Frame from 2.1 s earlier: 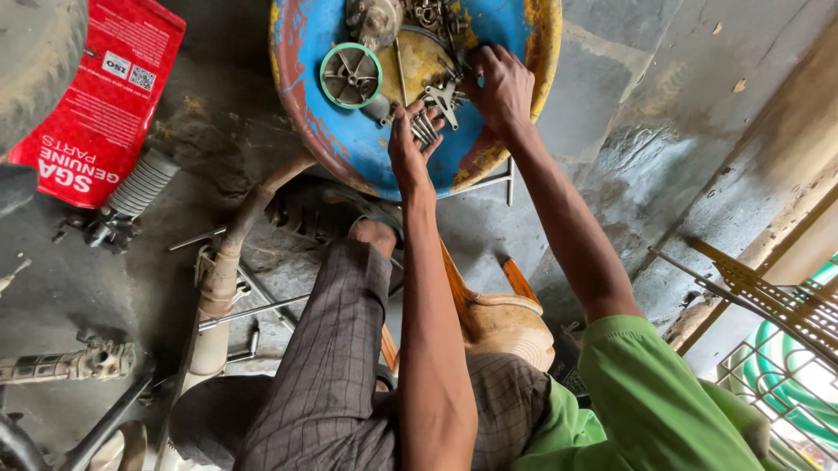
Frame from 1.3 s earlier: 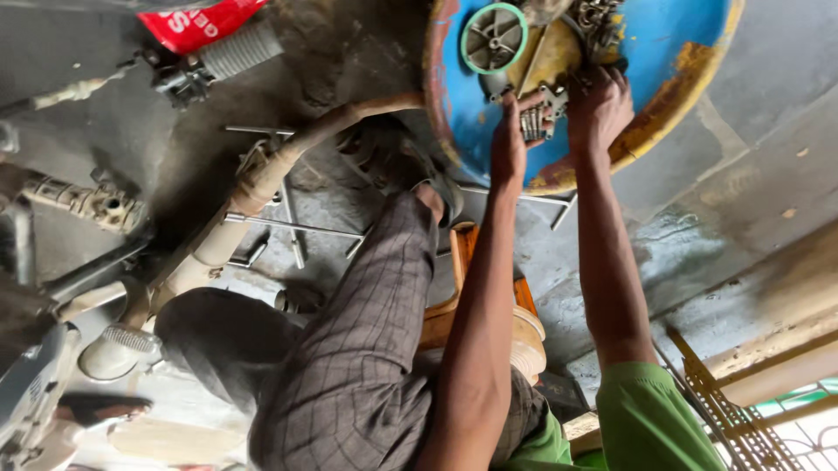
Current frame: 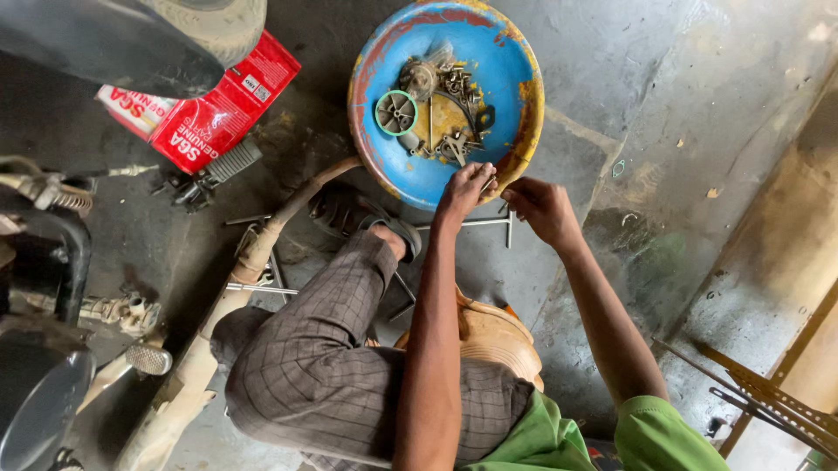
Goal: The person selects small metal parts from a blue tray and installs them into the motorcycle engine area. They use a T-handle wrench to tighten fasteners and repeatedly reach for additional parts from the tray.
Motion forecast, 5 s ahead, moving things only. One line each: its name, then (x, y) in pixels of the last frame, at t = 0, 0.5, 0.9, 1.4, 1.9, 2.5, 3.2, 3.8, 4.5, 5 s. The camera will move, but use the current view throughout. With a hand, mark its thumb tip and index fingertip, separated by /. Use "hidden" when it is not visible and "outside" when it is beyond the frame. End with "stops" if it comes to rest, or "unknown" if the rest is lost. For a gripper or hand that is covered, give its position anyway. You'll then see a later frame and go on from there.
bunch of steel bolts: (487, 184) (459, 206) (449, 200) (438, 192) (442, 208) (453, 203) (441, 206) (437, 206) (437, 208) (430, 201)
left hand: (495, 158)/(501, 168) (432, 176)/(458, 189) (422, 181)/(448, 179) (411, 169)/(436, 165) (424, 181)/(439, 184) (436, 178)/(454, 183) (418, 182)/(433, 186) (413, 177)/(434, 186) (425, 184)/(423, 183) (406, 181)/(423, 187)
right hand: (507, 193)/(507, 192) (503, 130)/(498, 125) (469, 110)/(475, 110) (462, 109)/(476, 111) (472, 160)/(471, 147) (464, 186)/(472, 177) (470, 183)/(476, 179) (479, 113)/(469, 102) (507, 143)/(508, 134) (410, 103)/(390, 86)

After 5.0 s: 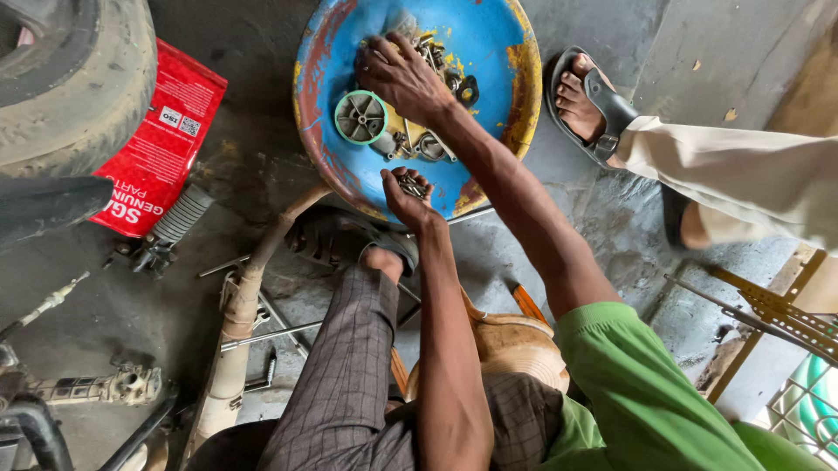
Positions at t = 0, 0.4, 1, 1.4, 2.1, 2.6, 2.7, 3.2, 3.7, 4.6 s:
bunch of steel bolts: (410, 184) (417, 183) (406, 188) (410, 184) (413, 185) (417, 183) (416, 183) (414, 184) (412, 187) (399, 198)
round ribbed metal cover: (360, 116) (360, 116) (360, 116) (360, 116) (384, 118) (392, 116) (393, 114) (402, 123) (448, 109) (368, 79)
green gasket ring: (360, 116) (360, 116) (424, 132) (422, 141) (409, 111) (410, 113) (410, 111) (415, 122) (460, 109) (372, 80)
metal oil pump housing: (376, 65) (461, 55) (456, 63) stops
left hand: (378, 168)/(399, 169) (380, 166)/(406, 164) (368, 176)/(392, 169) (369, 171)/(395, 163) (377, 174)/(403, 165) (379, 171)/(406, 163) (377, 171)/(405, 163) (377, 172)/(403, 165) (378, 179)/(399, 169) (368, 196)/(387, 186)
right hand: (362, 79)/(332, 62) (442, 54)/(461, 25) (429, 109)/(435, 109) (417, 116)/(424, 110) (397, 139)/(387, 68) (410, 139)/(401, 63) (406, 140)/(397, 63) (408, 153)/(394, 81) (445, 136)/(443, 67) (363, 112)/(357, 19)

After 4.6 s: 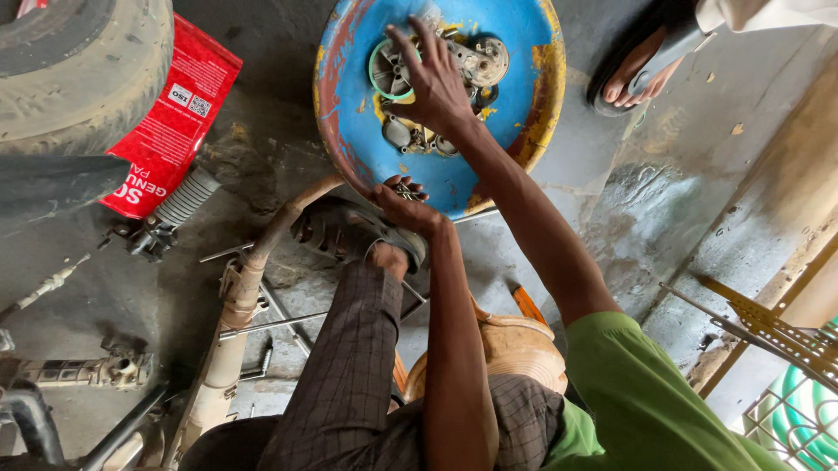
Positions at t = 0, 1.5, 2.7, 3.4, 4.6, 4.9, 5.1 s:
bunch of steel bolts: (406, 192) (402, 189) (196, 262) (183, 421) hidden hidden outside
round ribbed metal cover: (394, 68) (360, 55) stops
green gasket ring: (394, 69) (360, 56) stops
metal oil pump housing: (478, 60) (460, 71) (384, 78) (384, 78) (384, 78) (384, 78) hidden
flat forked metal bracket: (442, 144) (442, 144) hidden hidden hidden hidden outside
left hand: (375, 188)/(394, 179) (370, 181)/(388, 174) (42, 232)/(173, 228) (133, 453)/(123, 418) outside outside outside
right hand: (377, 102)/(379, 4) (468, 72)/(462, 53) (514, 137)/(500, 134) outside (385, 102)/(369, 93) (394, 57)/(397, 50) outside

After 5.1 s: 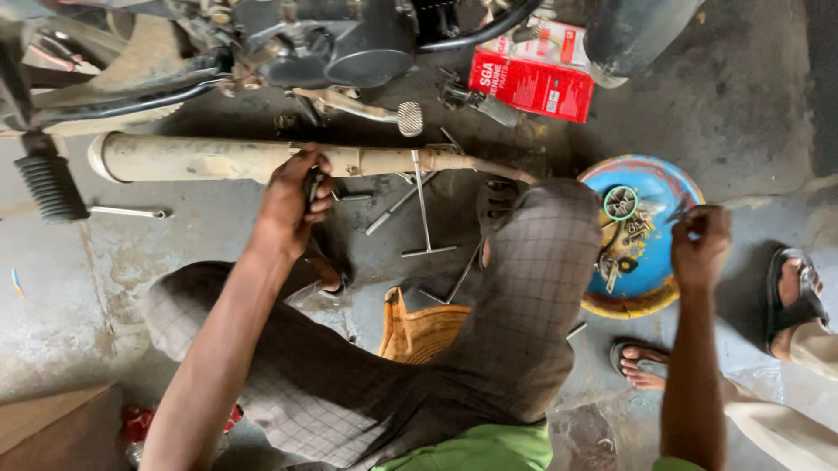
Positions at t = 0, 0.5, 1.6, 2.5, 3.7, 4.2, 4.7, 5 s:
bunch of steel bolts: (313, 187) hidden (331, 106) (352, 112) (362, 139) hidden hidden hidden
flat forked metal bracket: (681, 212) (385, 6) (358, 14) (364, 14) (364, 14) (368, 15) (376, 18) (349, 13)
long steel bolt: hidden hidden hidden hidden (375, 140) (427, 11) (418, 24) (403, 32)
long steel bolt: hidden hidden hidden hidden hidden (427, 37) (427, 44) (413, 52)
left hand: (312, 150)/(323, 169) (341, 65)/(353, 80) (286, 71)/(335, 69) (301, 76)/(359, 73) (345, 108)/(360, 113) (352, 19)/(324, 8) (352, 26)/outside (322, 29)/(305, 12)
right hand: (681, 217)/(687, 215) (394, 4)/outside (358, 22)/outside (366, 92)/(353, 76) (390, 150)/(383, 127) (445, 29)/(443, 18) (442, 32)/(433, 18) (426, 49)/(421, 31)

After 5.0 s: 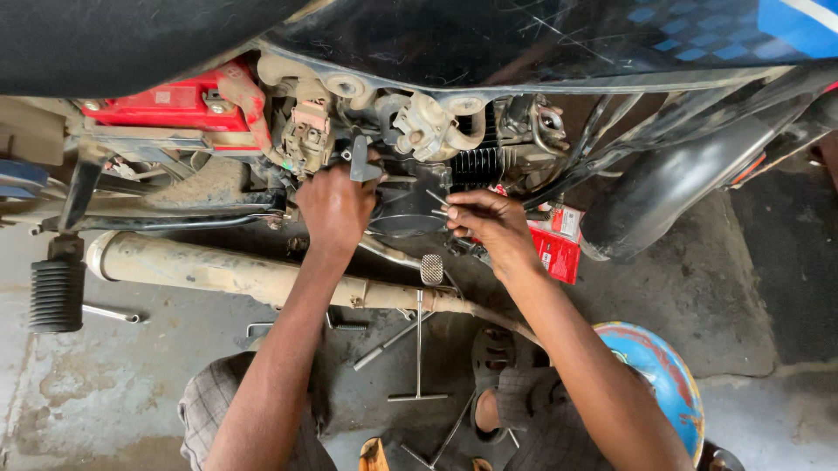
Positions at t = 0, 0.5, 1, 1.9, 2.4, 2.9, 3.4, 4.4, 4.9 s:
long steel bolt: (436, 198) (422, 199) (412, 188) hidden hidden hidden hidden hidden hidden
long steel bolt: (441, 213) hidden hidden (400, 192) (367, 195) (367, 200) (374, 187) hidden hidden
left hand: (370, 185)/(360, 172) (361, 177)/(366, 148) (362, 179)/(363, 159) (358, 178)/(350, 162) (351, 197)/(349, 191) (361, 204)/(356, 197) (368, 197)/(360, 192) (365, 186)/(342, 190) (360, 194)/(360, 208)
right hand: (453, 213)/(451, 200) (424, 199)/(423, 188) (409, 204)/(413, 196) (415, 197)/(404, 185) (372, 195)/(365, 184) (367, 204)/(376, 191) (379, 193)/(383, 179) (410, 186)/(418, 169) (406, 182)/(416, 168)

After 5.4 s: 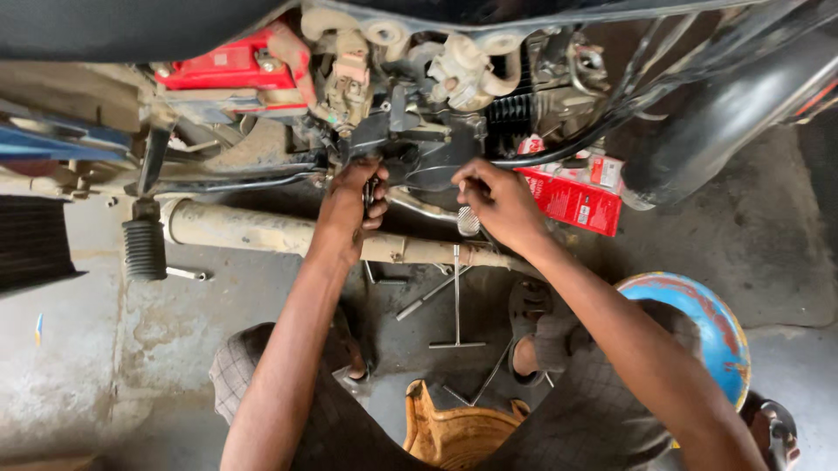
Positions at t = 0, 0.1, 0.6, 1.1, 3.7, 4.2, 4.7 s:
left hand: (368, 158)/(376, 176) (337, 170)/(337, 204) (254, 327)/(248, 323) (257, 306)/(258, 311) (245, 290)/(247, 245) (447, 212)/(452, 202) (457, 205)/(460, 189)
right hand: (463, 186)/(457, 181) (444, 238)/(442, 232) (479, 276)/(472, 262) (496, 291)/(490, 272) (717, 321)/(714, 294) (458, 240)/(452, 204) (472, 214)/(466, 193)

